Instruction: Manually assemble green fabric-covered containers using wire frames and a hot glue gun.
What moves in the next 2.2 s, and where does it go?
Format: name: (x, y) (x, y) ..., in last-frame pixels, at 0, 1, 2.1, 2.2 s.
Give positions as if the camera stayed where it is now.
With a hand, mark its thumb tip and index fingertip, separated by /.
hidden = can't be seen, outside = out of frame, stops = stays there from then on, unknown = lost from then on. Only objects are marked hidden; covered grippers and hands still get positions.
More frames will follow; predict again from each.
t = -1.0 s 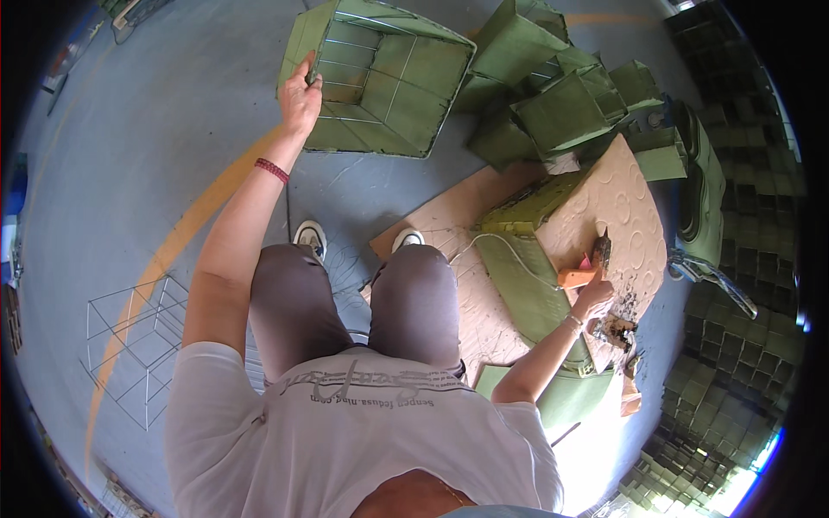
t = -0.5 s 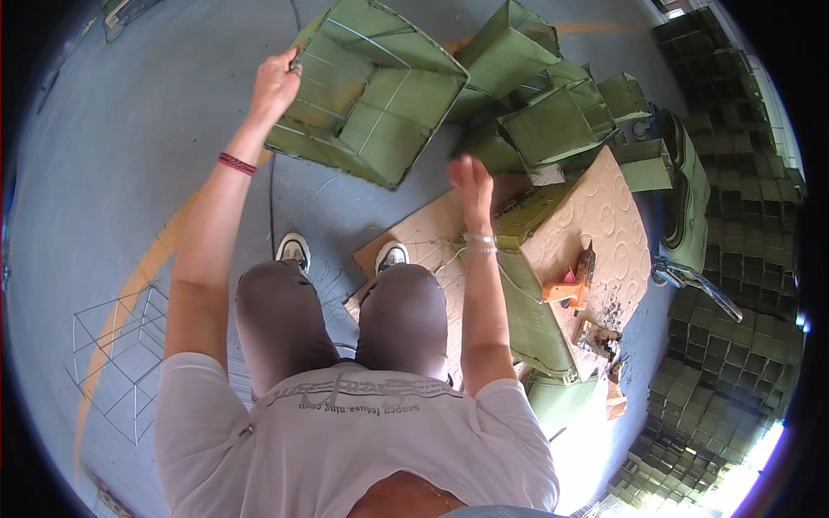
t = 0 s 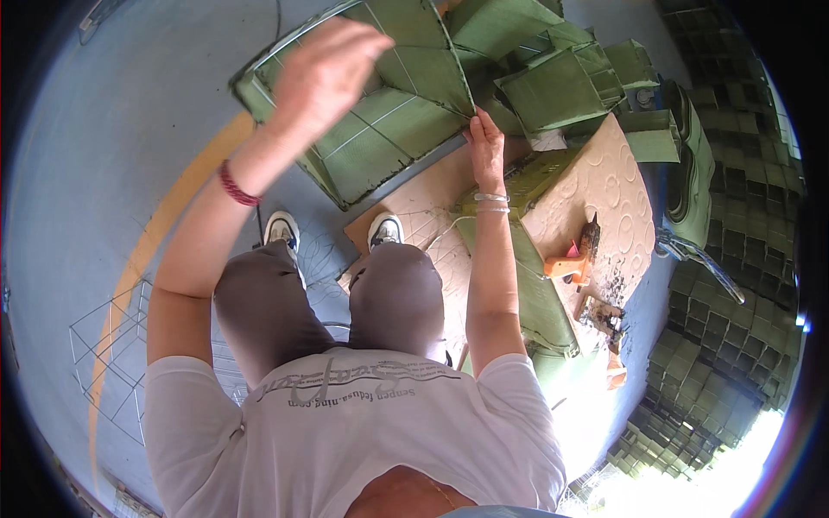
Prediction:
green fabric-covered wire-frame container: (363, 101) (363, 57) (379, 45) (374, 43)
left hand: (368, 54)/(386, 37) (434, 128)/(438, 117) (379, 87)/(379, 76) (377, 86)/(375, 78)
right hand: (472, 115)/(467, 105) (460, 120)/(452, 107) (395, 100)/(399, 94) (394, 97)/(398, 93)

